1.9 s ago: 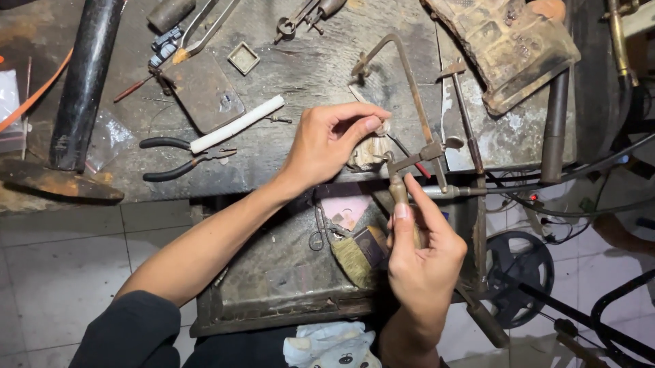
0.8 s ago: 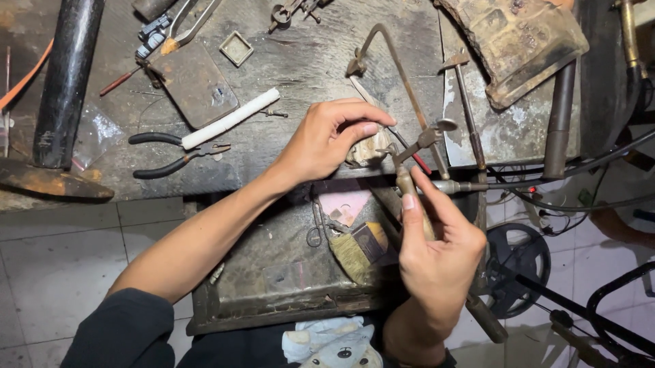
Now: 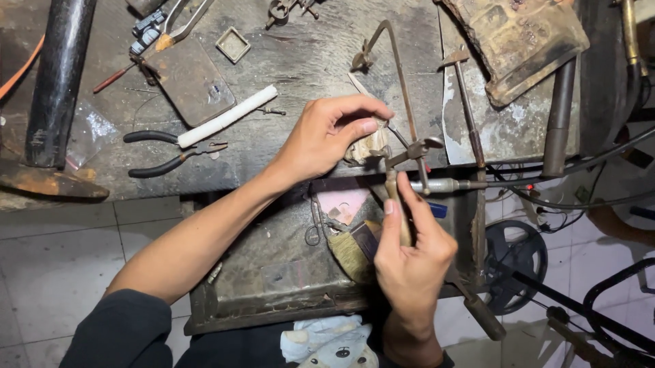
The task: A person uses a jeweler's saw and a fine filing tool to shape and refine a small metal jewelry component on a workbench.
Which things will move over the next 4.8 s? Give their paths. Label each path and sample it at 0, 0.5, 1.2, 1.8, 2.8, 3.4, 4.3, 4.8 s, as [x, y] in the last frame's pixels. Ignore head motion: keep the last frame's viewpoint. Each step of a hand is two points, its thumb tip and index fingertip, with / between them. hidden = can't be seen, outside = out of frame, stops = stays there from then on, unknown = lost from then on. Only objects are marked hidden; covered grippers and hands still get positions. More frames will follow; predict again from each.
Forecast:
jeweler's saw with wooden handle: [407, 154] [415, 158] [421, 184] [430, 198] [411, 229] [392, 206] [394, 221] [391, 232]
small silver ring: [382, 123] [380, 125] [379, 122] [384, 131] [335, 181] [327, 165] [330, 189] [333, 199]
left hand: [374, 122]/[389, 118] [376, 123]/[390, 120] [373, 121]/[388, 117] [377, 126]/[389, 124] [329, 179]/[343, 176] [316, 164]/[333, 157] [321, 188]/[337, 187] [309, 227]/[293, 193]
right hand: [392, 203]/[405, 175] [409, 210]/[418, 181] [411, 234]/[422, 203] [410, 253]/[420, 217] [401, 289]/[401, 251] [393, 260]/[389, 228] [399, 274]/[395, 240] [389, 302]/[386, 251]

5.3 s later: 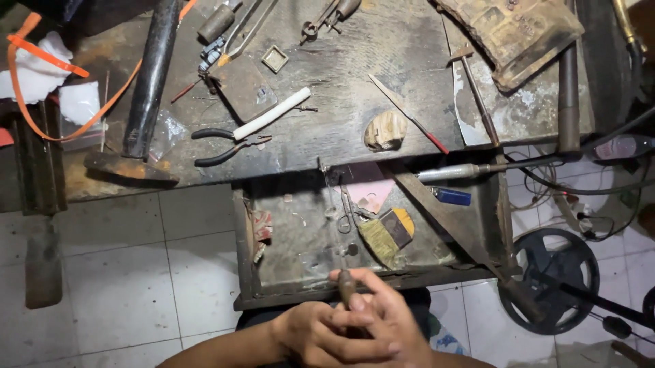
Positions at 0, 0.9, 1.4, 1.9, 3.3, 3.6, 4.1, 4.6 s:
jeweler's saw with wooden handle: [338, 245] [257, 193] [331, 241] [397, 240] [386, 246] [387, 244] [389, 251] [377, 209]
small silver ring: [332, 215] [286, 186] [329, 195] [389, 207] [380, 208] [379, 205] [347, 175] [350, 154]
left hand: [357, 327]/[362, 329] [180, 224]/[169, 240] [352, 334]/[342, 338] [384, 222]/[378, 196] [364, 228]/[374, 214] [366, 225]/[376, 212] [335, 189]/[345, 182] [351, 153]/[346, 148]
right hand: [349, 297]/[333, 278] [330, 172]/[340, 192] [346, 257]/[327, 247] [411, 265]/[399, 235] [394, 251]/[383, 231] [394, 249]/[384, 227] [399, 266]/[389, 243] [367, 247]/[353, 217]

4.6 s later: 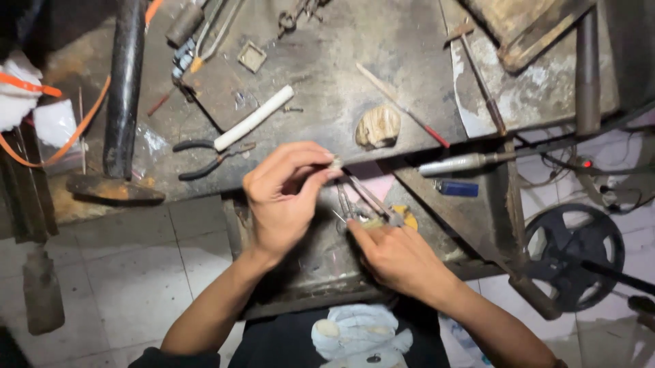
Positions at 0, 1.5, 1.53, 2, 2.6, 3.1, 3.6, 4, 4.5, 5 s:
jeweler's saw with wooden handle: [377, 210] [359, 204] [359, 204] [359, 204] [359, 204] [359, 204] [359, 204] [359, 204] [359, 204] [350, 215]
small silver ring: [335, 165] [380, 95] [380, 95] [380, 96] [378, 91] [354, 76] [350, 77] [355, 71] [325, 52] [327, 62]
left hand: [336, 164]/[329, 159] [389, 108]/[382, 97] [389, 108]/[381, 97] [388, 110]/[380, 98] [382, 98]/[376, 98] [358, 76]/[352, 83] [358, 74]/[341, 86] [359, 75]/[343, 76] [336, 59]/[332, 55] [330, 72]/[315, 79]
right hand: [368, 251]/[351, 221] [414, 131]/[411, 117] [413, 132]/[411, 118] [409, 138]/[409, 131] [427, 128]/[426, 127] [481, 129]/[487, 113] [412, 198]/[413, 175] [408, 204]/[411, 186] [414, 192]/[416, 176] [342, 246]/[341, 237]

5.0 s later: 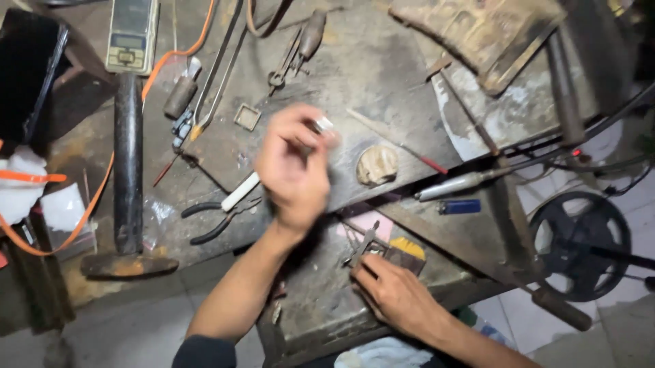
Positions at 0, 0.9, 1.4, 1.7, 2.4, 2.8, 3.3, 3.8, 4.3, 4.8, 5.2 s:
small silver ring: [323, 125] hidden hidden hidden hidden [377, 144] [387, 142] [388, 146] stops
thin needle file with reddish handle: [167, 168] [167, 168] hidden hidden hidden [475, 145] [481, 162] [451, 174] [447, 173] [453, 158] [419, 195]
left hand: [327, 132]/[315, 142] [387, 179]/[399, 180] [403, 177]/[400, 163] [394, 168]/[391, 157] [383, 147]/[383, 147] [382, 148]/[371, 148] [388, 150]/[386, 133] [389, 150]/[388, 143] [388, 151]/[388, 145] [389, 150]/[386, 149] [389, 150]/[385, 151]
right hand: [358, 283]/[356, 274] [363, 213]/[356, 200] [168, 167]/[177, 162] [165, 174]/[179, 170] [153, 249]/[126, 237] [480, 136]/[496, 130] [460, 156]/[461, 154] [423, 164]/[434, 166] [421, 161]/[431, 163] [421, 154]/[430, 155] [407, 170]/[403, 178]

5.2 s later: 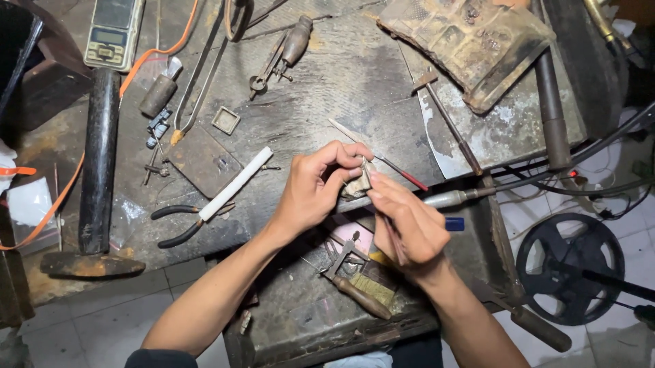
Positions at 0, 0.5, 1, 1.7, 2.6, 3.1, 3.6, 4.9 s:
thin needle file with reddish handle: [385, 217] [412, 189] [382, 218] [426, 177] [420, 182] [414, 163] [421, 167] [379, 207]
right hand: [376, 189]/[372, 197] [387, 178]/[391, 186] [373, 191]/[368, 201] [397, 173]/[406, 179] [387, 173]/[399, 181] [388, 165]/[400, 169] [390, 165]/[401, 169] [368, 195]/[364, 200]

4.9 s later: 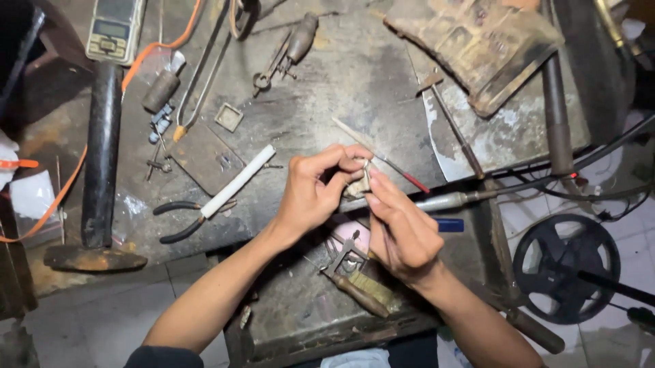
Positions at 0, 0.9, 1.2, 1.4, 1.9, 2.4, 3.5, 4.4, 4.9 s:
small silver ring: [366, 164] [366, 163] [366, 165] [364, 163] [365, 164] [365, 164] [353, 161] [366, 163] [369, 164]
thin needle file with reddish handle: [380, 210] [415, 187] [396, 215] [380, 217] [415, 192] [424, 152] [445, 175] [440, 176] [422, 189]
left hand: [364, 169]/[362, 169] [365, 167]/[360, 168] [364, 168]/[357, 169] [364, 167]/[355, 169] [364, 168]/[357, 168] [362, 167]/[358, 170] [364, 168]/[345, 144] [365, 161]/[371, 149] [363, 164]/[369, 159]
right hand: [369, 196]/[365, 202] [388, 174]/[401, 179] [369, 187]/[377, 201] [365, 190]/[368, 203] [389, 176]/[399, 179] [393, 155]/[408, 147] [419, 166]/[430, 164] [414, 168]/[426, 167] [393, 172]/[402, 180]

